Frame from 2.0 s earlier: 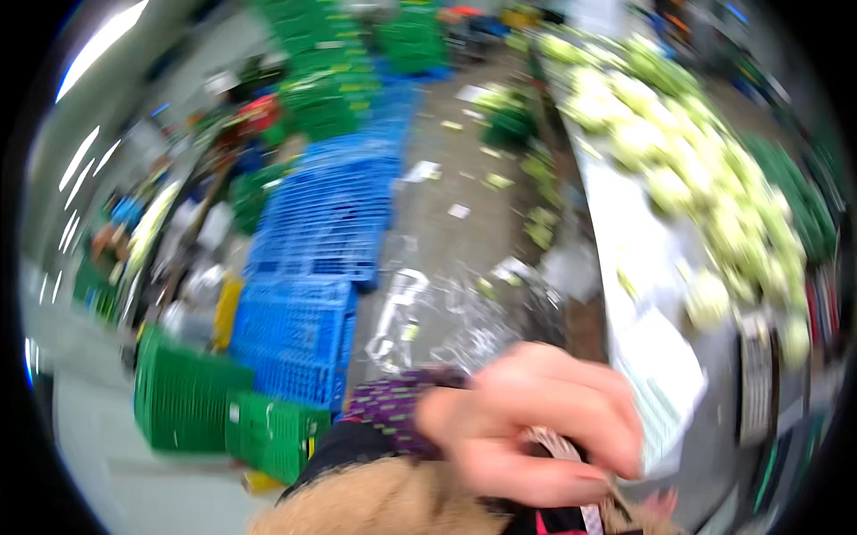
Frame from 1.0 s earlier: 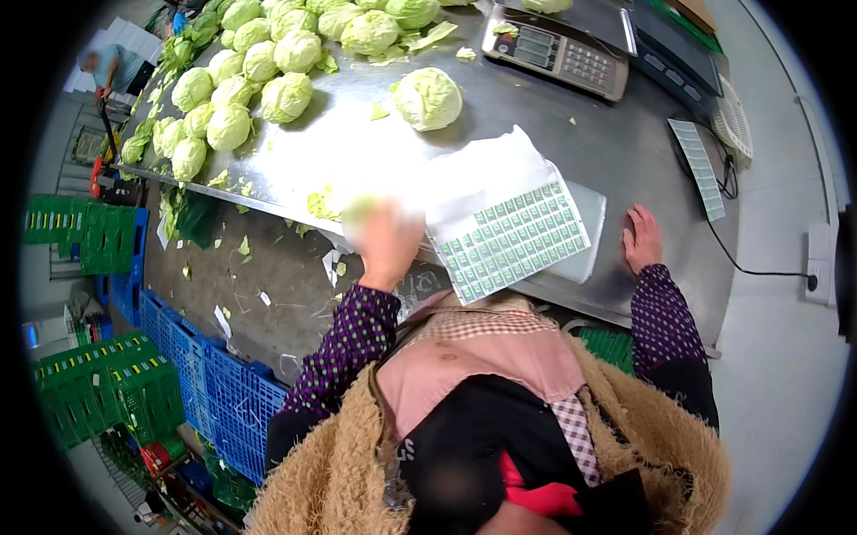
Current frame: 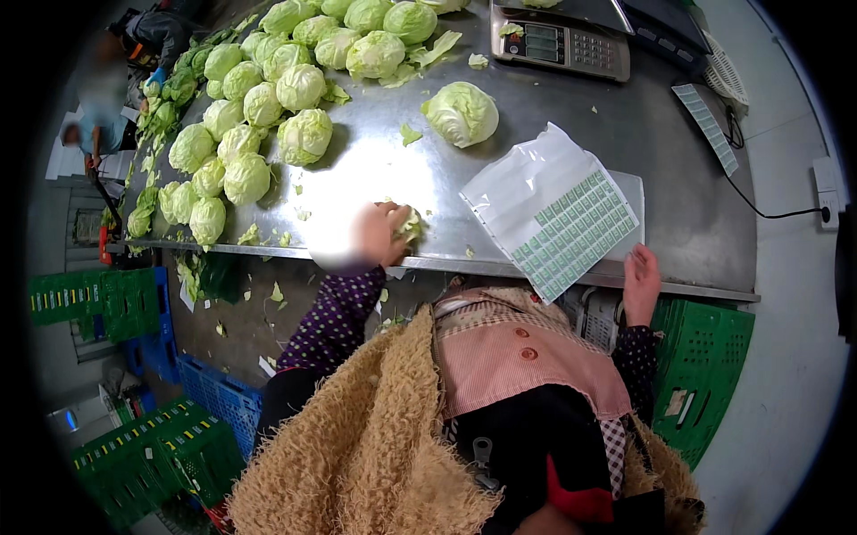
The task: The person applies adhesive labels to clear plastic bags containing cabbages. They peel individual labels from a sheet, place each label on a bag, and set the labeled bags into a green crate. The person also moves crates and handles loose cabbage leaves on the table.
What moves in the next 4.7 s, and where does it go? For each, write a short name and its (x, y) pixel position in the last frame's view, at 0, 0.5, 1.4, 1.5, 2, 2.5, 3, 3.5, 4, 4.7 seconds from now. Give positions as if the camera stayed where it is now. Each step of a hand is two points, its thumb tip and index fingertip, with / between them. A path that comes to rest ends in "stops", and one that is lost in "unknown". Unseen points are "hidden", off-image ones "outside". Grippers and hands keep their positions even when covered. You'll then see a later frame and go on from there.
white sheet of green labels: (550, 211) (550, 211) (554, 210) (558, 206) (565, 199) (463, 187) (450, 198) (396, 246) (311, 259) (498, 207)
left hand: (405, 236)/(405, 211) (409, 223)/(417, 209) (476, 226)/(474, 231) (494, 224)/(491, 229) (516, 214)/(514, 222) (381, 167)/(401, 149) (327, 175)/(339, 183) (308, 244)/(312, 256) (266, 260)/(275, 246) (401, 158)/(403, 137)
right hand: (629, 257)/(637, 246) (550, 247)/(555, 234) (524, 280)/(531, 268) (540, 277)/(546, 266) (594, 163)/(616, 147) (563, 126)/(537, 129) (561, 161)/(559, 137) (531, 145)/(528, 137) (447, 169)/(428, 140) (615, 179)/(604, 172)

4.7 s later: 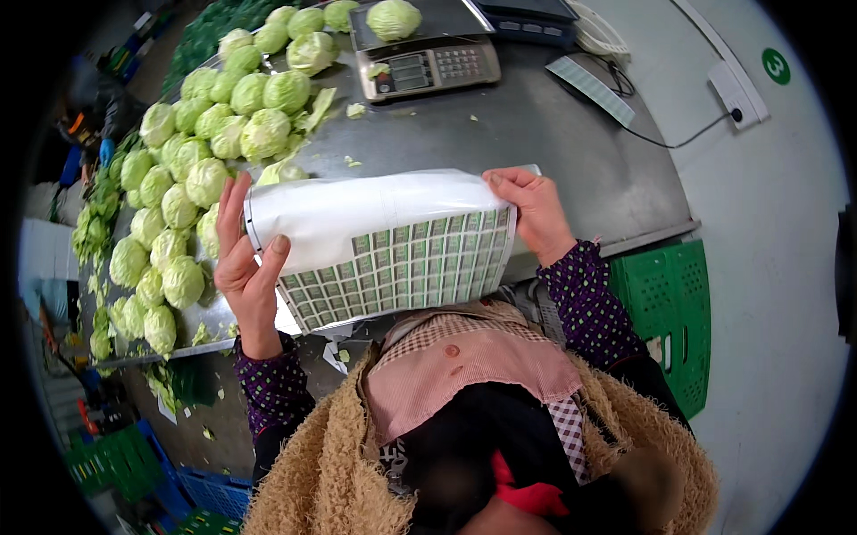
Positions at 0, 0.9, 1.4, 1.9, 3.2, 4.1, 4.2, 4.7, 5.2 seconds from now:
white sheet of green labels: (386, 247) (501, 252) (537, 280) hidden hidden hidden hidden hidden hidden
left hand: (286, 236)/(282, 217) (360, 190)/(359, 177) (446, 185)/(451, 182) (554, 449)/(560, 432) (595, 390)/(605, 378) (728, 514)/(742, 513) unknown
right hand: (493, 179)/(481, 176) (546, 220)/(547, 230) (564, 363)/(566, 351) unknown

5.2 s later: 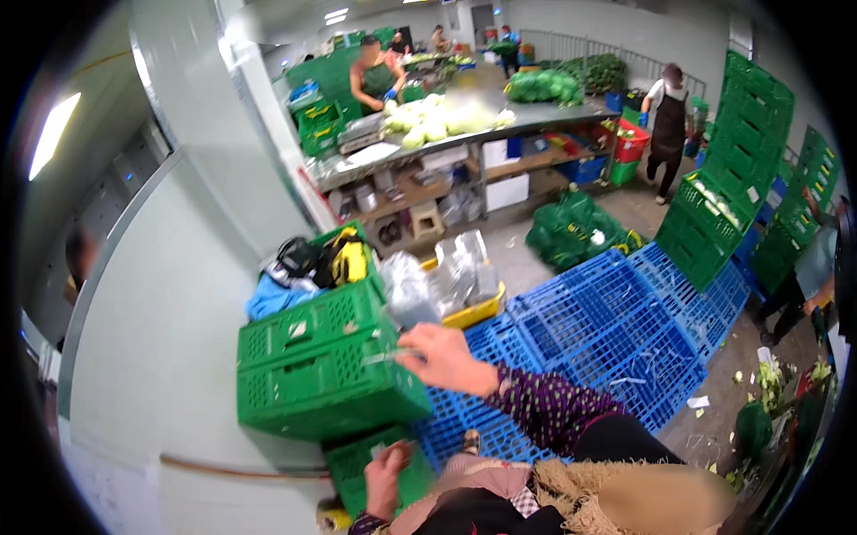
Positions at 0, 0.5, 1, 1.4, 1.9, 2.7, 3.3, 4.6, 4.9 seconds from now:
small white and green labels: (388, 356) (578, 285) (689, 239) (754, 200) (765, 223) (743, 236) stops
left hand: (394, 450)/(404, 445) (560, 286)/(567, 297) (682, 250)/(683, 251) (703, 224)/(696, 226) (720, 219)/(718, 213) (724, 226)/(719, 222) (725, 226)/(720, 222) (729, 227)/(727, 227) (727, 228)/(726, 229)
right hand: (403, 357)/(407, 344) (586, 305)/(587, 295) (687, 244)/(680, 247) (756, 207)/(755, 207) (767, 222)/(767, 223) (742, 239)/(742, 242) stops

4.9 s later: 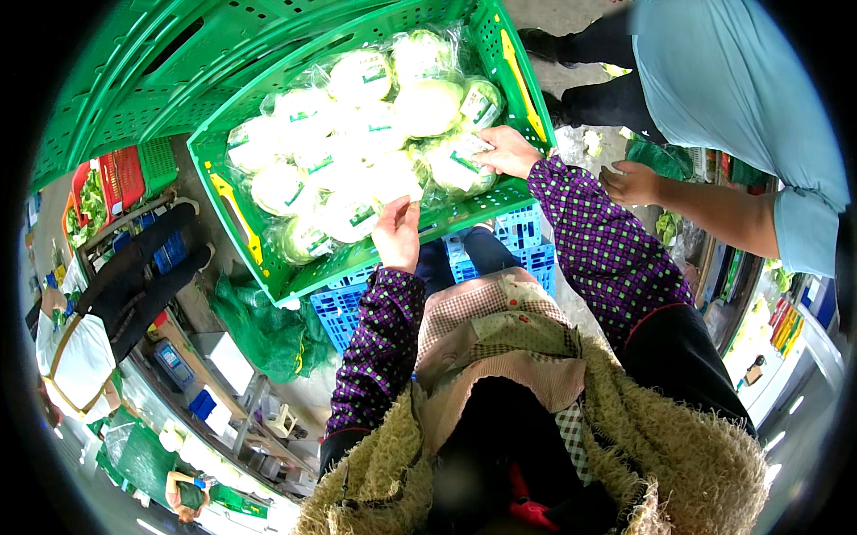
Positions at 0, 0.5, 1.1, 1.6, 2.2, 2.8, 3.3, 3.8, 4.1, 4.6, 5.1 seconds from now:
small white and green labels: (466, 159) (461, 179) (446, 169) (449, 194) hidden hidden hidden hidden hidden hidden hidden
left hand: (414, 205)/(409, 200) (415, 206)/(408, 200) (462, 201)/(463, 198) (438, 199)/(433, 202) (403, 285)/(398, 275) (603, 303)/(599, 250) (757, 326)/(803, 325) (512, 329)/(519, 308) (523, 376)/(528, 361) (602, 393)/(599, 383) (635, 363)/(636, 359)
right hand: (473, 158)/(478, 156) (461, 177)/(460, 159) (460, 178)/(440, 155) (460, 207)/(446, 180) unknown

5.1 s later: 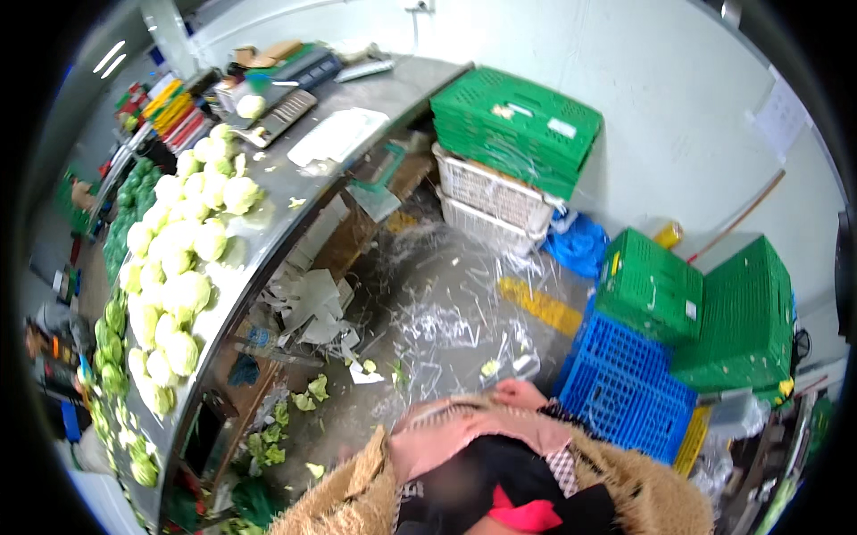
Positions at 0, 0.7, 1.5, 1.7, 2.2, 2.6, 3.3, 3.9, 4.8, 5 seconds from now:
white sheet of green labels: (332, 136) (332, 136) (332, 136) (332, 136) (332, 136) (332, 136) (332, 136) (332, 136) (269, 153) (271, 118)
green folding crate: (520, 114) (520, 114) (523, 92) (528, 96) (524, 116) (515, 83) (478, 64) (449, 4) stops
clear plastic bag: hidden hidden hidden hidden hidden hidden (357, 123) (357, 123) (342, 151) (327, 136)
left hand: (365, 423)/(361, 423) (433, 226)/(432, 221) (506, 107)/(501, 99) (486, 91)/(483, 89) (481, 120)/(494, 116) (471, 73)/(464, 70) outside (297, 137)/(284, 151) (247, 201)/(248, 201) (258, 165)/(260, 171)
right hand: (497, 397)/(498, 391) (514, 119)/(520, 117) (544, 61)/(544, 51) (586, 109)/(589, 106) (532, 137)/(537, 135) (604, 130)/(611, 131) (538, 76)/(535, 66) (374, 105)/(372, 103) (349, 133)/(345, 136) (333, 121)/(330, 129)

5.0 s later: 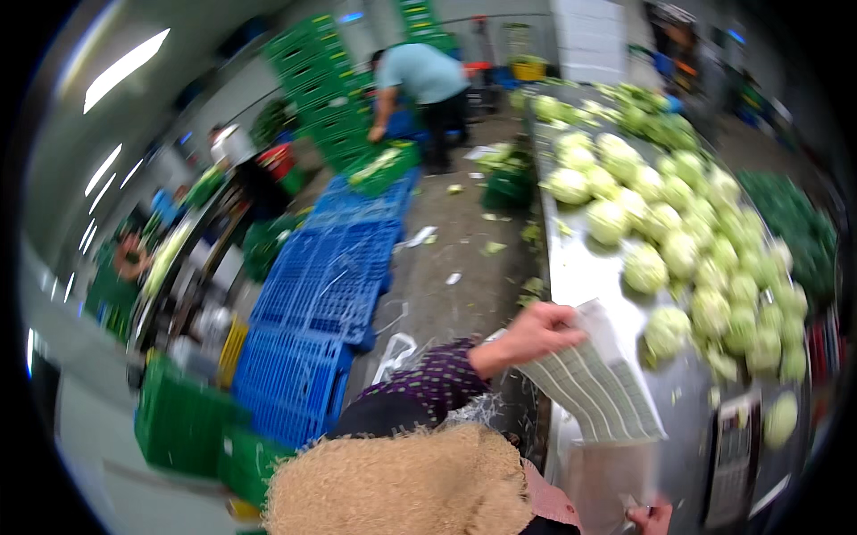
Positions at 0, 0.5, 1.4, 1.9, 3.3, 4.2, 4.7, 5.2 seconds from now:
white sheet of green labels: (596, 381) (475, 363) (454, 351) (493, 340) (495, 346) (498, 342) (499, 358) (495, 360)
clear plastic bag: (609, 481) hidden hidden hidden (531, 321) (532, 316) hidden hidden
left hand: (580, 336)/(573, 335) (455, 339)/(451, 337) (389, 376)/(375, 364) (403, 472)/(395, 472) (403, 471)/(397, 476) (388, 452)/(383, 458) (466, 319)/(470, 291) (466, 310)/(472, 303)
right hand: (630, 508)/(634, 499) (630, 408)/(654, 379) (505, 352)/(505, 348) (530, 350)/(531, 343) (531, 352)/(534, 346) (529, 352)/(533, 348) (568, 397)/(573, 390) (575, 398)/(579, 392)

